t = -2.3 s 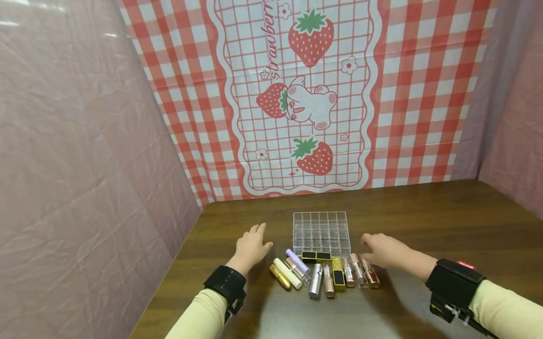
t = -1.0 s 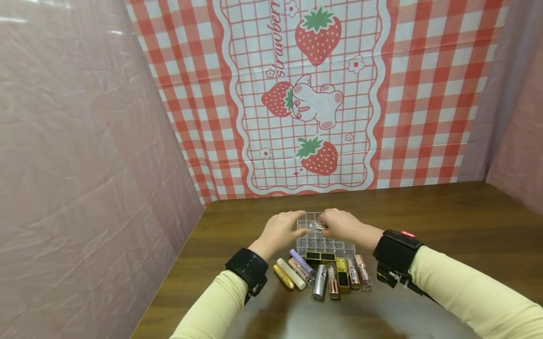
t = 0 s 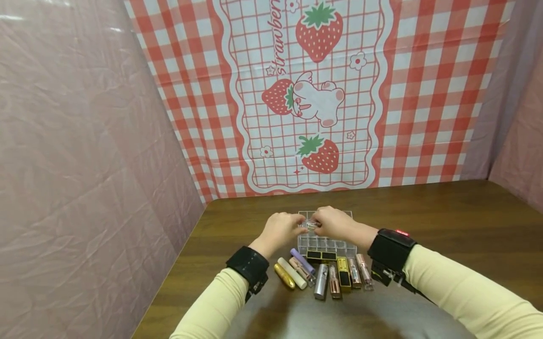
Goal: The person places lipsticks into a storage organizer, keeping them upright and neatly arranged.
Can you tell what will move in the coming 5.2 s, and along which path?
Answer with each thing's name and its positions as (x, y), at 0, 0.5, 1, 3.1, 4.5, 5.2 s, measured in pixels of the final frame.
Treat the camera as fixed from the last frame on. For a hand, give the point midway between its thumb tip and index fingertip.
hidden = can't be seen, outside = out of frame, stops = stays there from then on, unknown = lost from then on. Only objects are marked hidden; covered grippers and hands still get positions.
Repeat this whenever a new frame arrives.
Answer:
rose-gold lipstick with clear case: (312, 224) (309, 216) (302, 210) stops
pink-gold lipstick with clear case: (364, 271) (364, 271) (364, 271) (365, 268) (365, 250) (305, 226)
left hand: (311, 225) (301, 214) (303, 206) (273, 235) (279, 237) (297, 233)
right hand: (323, 229) (333, 225) (340, 227) (368, 255) (376, 252) (320, 229)

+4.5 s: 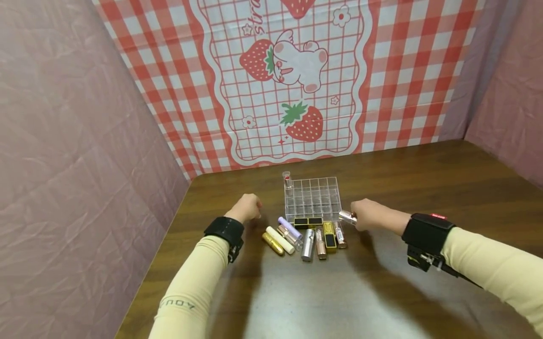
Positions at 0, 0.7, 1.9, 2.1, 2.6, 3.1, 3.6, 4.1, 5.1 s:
pink-gold lipstick with clear case: (350, 218) (291, 198) (287, 192) (284, 190) (296, 176) stops
silver and rose lipstick with clear case: (340, 235) (340, 235) (340, 235) (340, 235) (340, 235) (340, 235) (340, 235) (340, 236) (340, 219)
left hand: (265, 211) (283, 206) (283, 201) (280, 203) (270, 207) (266, 208) (263, 209) (271, 211) (272, 207)
right hand: (360, 218) (306, 200) (298, 192) (293, 183) (303, 168) (299, 172) (317, 176) (345, 225) (348, 222)

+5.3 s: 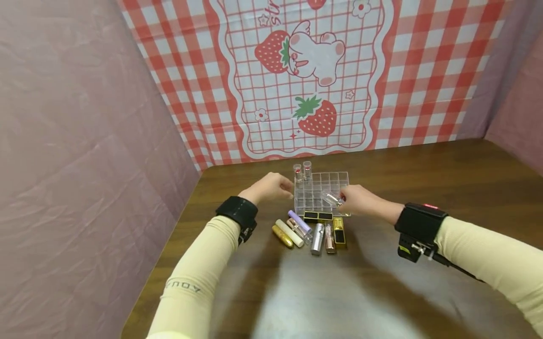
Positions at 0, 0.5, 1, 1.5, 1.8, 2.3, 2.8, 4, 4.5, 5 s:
silver and rose lipstick with clear case: (333, 200) (303, 193) (293, 180) (302, 178) (302, 180) (302, 179) stops
square gold lipstick with black panel: (339, 233) (339, 233) (339, 233) (339, 233) (339, 233) (339, 233) (339, 233) (329, 200) (325, 189) (326, 189)
left hand: (298, 193) (305, 193) (293, 179) (296, 173) (300, 173) (303, 176) (295, 180) (318, 193) (308, 192) (304, 192)
right hand: (347, 207) (316, 200) (336, 190) (342, 191) (343, 193) (345, 195) (347, 210) (342, 209) (336, 194) (336, 190)

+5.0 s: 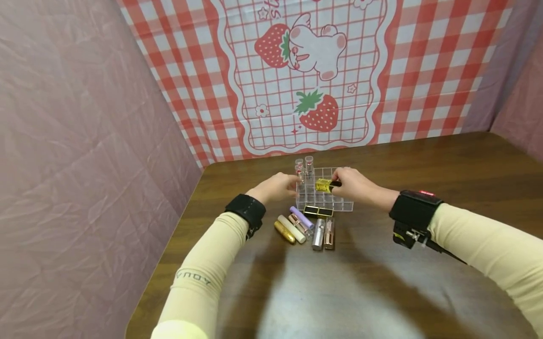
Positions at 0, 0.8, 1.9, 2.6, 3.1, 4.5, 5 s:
square gold lipstick with black panel: (327, 186) (318, 174) (308, 172) (310, 171) stops
square black lipstick with gold trim: (319, 212) (319, 212) (319, 212) (319, 212) (319, 212) (324, 200) (323, 190)
left hand: (305, 188) (298, 191) (284, 193) (284, 194) (287, 199) (319, 202) (318, 193)
right hand: (338, 187) (322, 166) (310, 167) (313, 162) (333, 179) (347, 197) (351, 194)

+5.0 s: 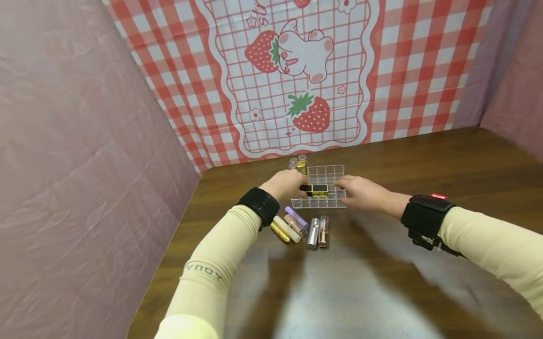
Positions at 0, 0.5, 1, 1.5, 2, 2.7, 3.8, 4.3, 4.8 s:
square black lipstick with gold trim: (315, 190) (318, 165) (317, 162) (314, 166) (312, 170) (310, 161) stops
copper lipstick with clear case: (323, 233) (323, 233) (323, 233) (323, 233) (323, 233) (323, 233) (326, 230) (327, 219) (325, 180)
left hand: (310, 193) (315, 166) (319, 161) (318, 163) (319, 163) (308, 155) (275, 180) (276, 184) (277, 188)
right hand: (342, 193) (358, 191) (365, 190) (365, 192) (363, 193) (347, 203) (334, 222) (339, 211) (334, 172)

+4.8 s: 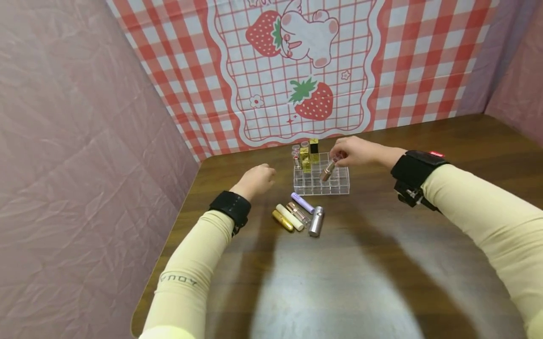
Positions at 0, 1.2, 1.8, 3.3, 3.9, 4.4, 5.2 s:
copper lipstick with clear case: (329, 169) (321, 150) stops
silver cylindrical lipstick: (316, 221) (316, 221) (316, 221) (321, 187) (335, 151) (332, 152) (331, 151)
left hand: (279, 178) (270, 184) (275, 185) (273, 189) (275, 190) (271, 189) (277, 208)
right hand: (338, 162) (326, 148) (321, 190) (322, 192) (337, 143) stops

